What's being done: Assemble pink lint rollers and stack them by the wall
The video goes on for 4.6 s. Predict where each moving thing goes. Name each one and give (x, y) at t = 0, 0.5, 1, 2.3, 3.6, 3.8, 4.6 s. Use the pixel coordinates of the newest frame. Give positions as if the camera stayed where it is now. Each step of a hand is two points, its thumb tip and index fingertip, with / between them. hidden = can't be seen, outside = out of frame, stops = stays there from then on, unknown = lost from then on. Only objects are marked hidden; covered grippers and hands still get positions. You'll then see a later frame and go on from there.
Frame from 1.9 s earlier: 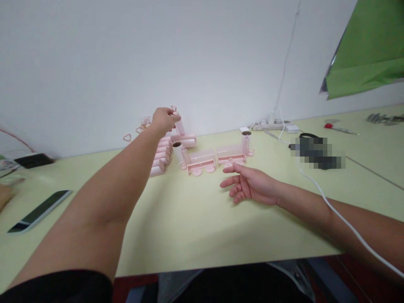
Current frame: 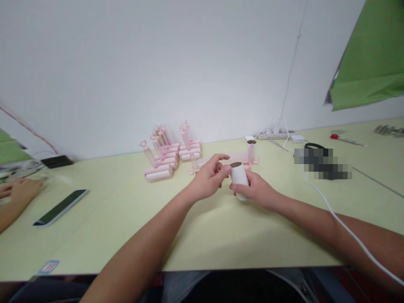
white adhesive paper roll: (239, 179) (241, 179) (238, 187) (241, 194) (243, 187) (243, 188) (233, 180)
round pink end cap: (217, 178) (217, 182) (217, 186) (228, 182) (236, 171) (239, 170) (248, 174)
round pink end cap: (205, 177) (205, 177) (205, 177) (205, 177) (205, 177) (205, 178) (216, 185)
left hand: (229, 170)/(230, 166) (220, 185)/(220, 184) (220, 188)/(219, 185) (228, 183)/(228, 180) (208, 170)/(213, 167) (205, 177)/(209, 175) (216, 188)/(217, 185)
right hand: (231, 187)/(231, 180) (234, 183)/(234, 179) (232, 188)/(234, 188) (233, 194)/(229, 174) (237, 184)/(236, 169) (237, 182)/(239, 171) (243, 169)/(247, 174)

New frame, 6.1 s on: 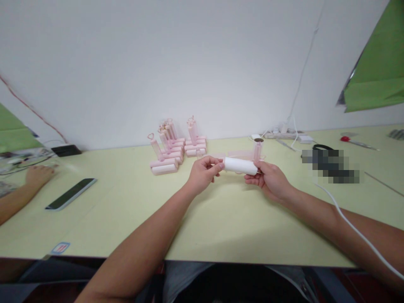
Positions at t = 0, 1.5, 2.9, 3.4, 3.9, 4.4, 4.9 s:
white adhesive paper roll: (241, 166) (241, 164) (242, 179) (239, 182) (237, 186) (238, 186) (242, 185)
round pink end cap: (224, 163) (226, 162) (234, 188) (229, 191) (228, 198) hidden hidden
pink roller frame: (214, 166) (214, 166) (215, 183) (223, 179) (227, 182) (229, 181) (233, 179)
left hand: (225, 166)/(219, 168) (199, 162)/(205, 152) (221, 180)/(216, 176) (225, 176)/(228, 168) (229, 169)/(232, 172) (231, 166)/(231, 174) (234, 176)/(236, 169)
right hand: (254, 163)/(250, 165) (254, 163)/(250, 164) (250, 164)/(246, 167) (247, 168)/(244, 171) (243, 170)/(241, 174) (247, 167)/(242, 168) (250, 173)/(232, 175)

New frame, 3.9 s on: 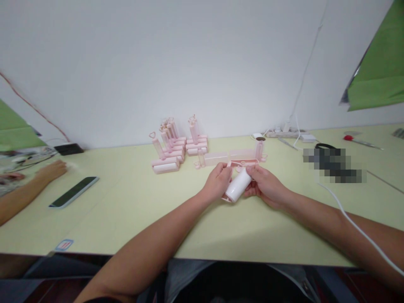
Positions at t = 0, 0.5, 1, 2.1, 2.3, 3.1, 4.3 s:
white adhesive paper roll: (239, 185) (240, 185) (245, 184) (244, 204) (241, 206) (239, 204) (238, 201)
pink roller frame: (229, 181) (232, 180) (236, 178) (232, 204) (230, 206) (228, 205) (228, 202)
left hand: (231, 168)/(233, 170) (233, 164)/(233, 172) (237, 174)/(238, 167) (248, 193)/(247, 182) (247, 192)/(246, 183) (246, 187)/(247, 182) (233, 168)/(241, 180)
right hand: (245, 169)/(243, 172) (249, 166)/(244, 167) (252, 172)/(234, 174) (242, 181)/(230, 197) (241, 181)/(228, 197) (242, 176)/(225, 197) (231, 212)/(233, 206)

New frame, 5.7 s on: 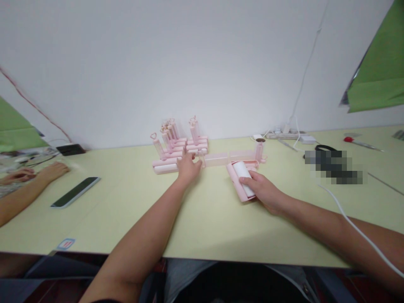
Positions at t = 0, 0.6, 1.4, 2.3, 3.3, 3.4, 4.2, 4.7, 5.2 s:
white adhesive paper roll: (244, 179) (240, 187) (242, 186) (245, 187) hidden hidden hidden hidden hidden
pink roller frame: (237, 184) (238, 196) (241, 195) (245, 197) stops
translucent pink handle tube: (203, 158) (202, 160) (209, 162) (258, 169) (255, 183) (260, 188) (264, 195) (262, 180) (266, 173)
pink heart-loop handle cap: hidden hidden (209, 176) (224, 177) (231, 184) (235, 189) (240, 191) (237, 182) (240, 176)
left hand: (200, 160)/(197, 156) (204, 163)/(201, 163) (210, 169)/(209, 170) (224, 161)/(224, 163) (235, 167)/(235, 180) (240, 171)/(238, 183) (240, 171)/(240, 185) (236, 170)/(238, 176) (245, 182)/(244, 177)
right hand: (239, 179)/(240, 181) (240, 193)/(238, 188) (244, 189)/(242, 183) (255, 171)/(256, 167) (247, 189)/(241, 183) (244, 195)/(239, 191) (243, 196)/(246, 203) (246, 183)/(250, 197) (253, 173)/(254, 190)

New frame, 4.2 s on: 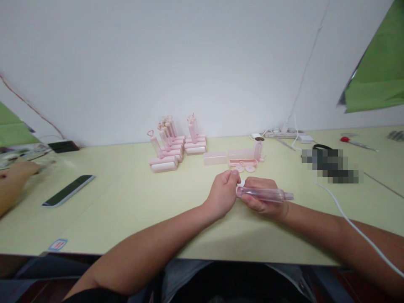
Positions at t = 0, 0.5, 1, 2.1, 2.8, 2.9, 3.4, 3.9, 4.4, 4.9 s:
white adhesive paper roll: hidden hidden hidden (243, 179) (256, 164) (256, 165) (253, 167) (251, 171) (250, 173) (244, 152)
pink roller frame: (245, 196) (245, 196) (245, 196) (241, 188) (249, 169) (248, 170) (245, 173) (243, 176) (242, 178) (240, 162)
translucent pink handle tube: (265, 194) (264, 180) (268, 172) (233, 161) (239, 170) (239, 170) (236, 172) (234, 177) (233, 179) (233, 172)
pink heart-loop handle cap: (239, 190) (237, 181) (239, 175) hidden hidden hidden hidden hidden hidden hidden
left hand: (239, 170)/(239, 184) (235, 169)/(237, 175) (244, 181)/(243, 176) (233, 175)/(227, 166) (238, 179)/(237, 180) (238, 179)/(238, 180) (238, 182)/(236, 179) (238, 184)/(234, 183) (238, 185)/(234, 181) (237, 170)/(237, 170)
right hand: (242, 196)/(244, 203) (245, 183)/(249, 196) (252, 172)/(253, 189) (241, 194)/(236, 178) (250, 168)/(247, 162) (250, 169)/(246, 163) (246, 171)/(244, 161) (243, 174)/(243, 164) (241, 177)/(241, 164) (248, 180)/(240, 169)

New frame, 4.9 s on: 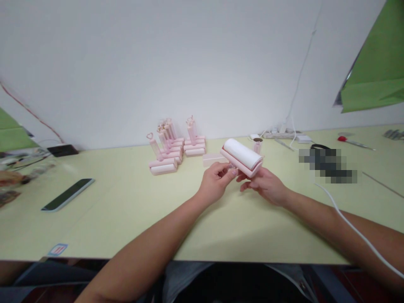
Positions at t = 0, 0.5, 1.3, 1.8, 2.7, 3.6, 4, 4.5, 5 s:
white adhesive paper roll: (242, 153) (254, 154) (235, 162) (231, 166) (235, 161) (205, 168) (199, 162) (198, 159) (199, 157)
pink roller frame: (239, 163) (251, 164) (239, 170) (236, 174) (239, 170) (206, 161) (199, 157) (198, 154) (196, 153)
translucent pink handle tube: (232, 173) (242, 172) (253, 194) (253, 194) (254, 192) (209, 146) (195, 144) (192, 142) (192, 141)
pink heart-loop handle cap: hidden hidden (265, 213) (269, 212) (267, 209) (212, 132) (192, 132) (190, 129) (190, 128)
clear pink roller cover: (213, 159) (213, 159) (215, 160) (221, 153) (233, 160) (205, 169) (199, 164) (198, 160) (200, 159)
left hand: (237, 171)/(236, 171) (243, 175)/(247, 172) (214, 168)/(211, 158) (211, 157)/(212, 157) (229, 175)/(229, 161) (203, 169)/(201, 160) (195, 166)/(193, 157) (195, 160)/(194, 153) (204, 167)/(200, 160)
right hand: (247, 180)/(239, 170) (245, 170)/(239, 165) (237, 183)/(240, 182) (237, 186)/(239, 186) (238, 178)/(241, 182) (244, 172)/(237, 179) (243, 173)/(237, 180) (239, 177)/(235, 184) (235, 189)/(233, 191)

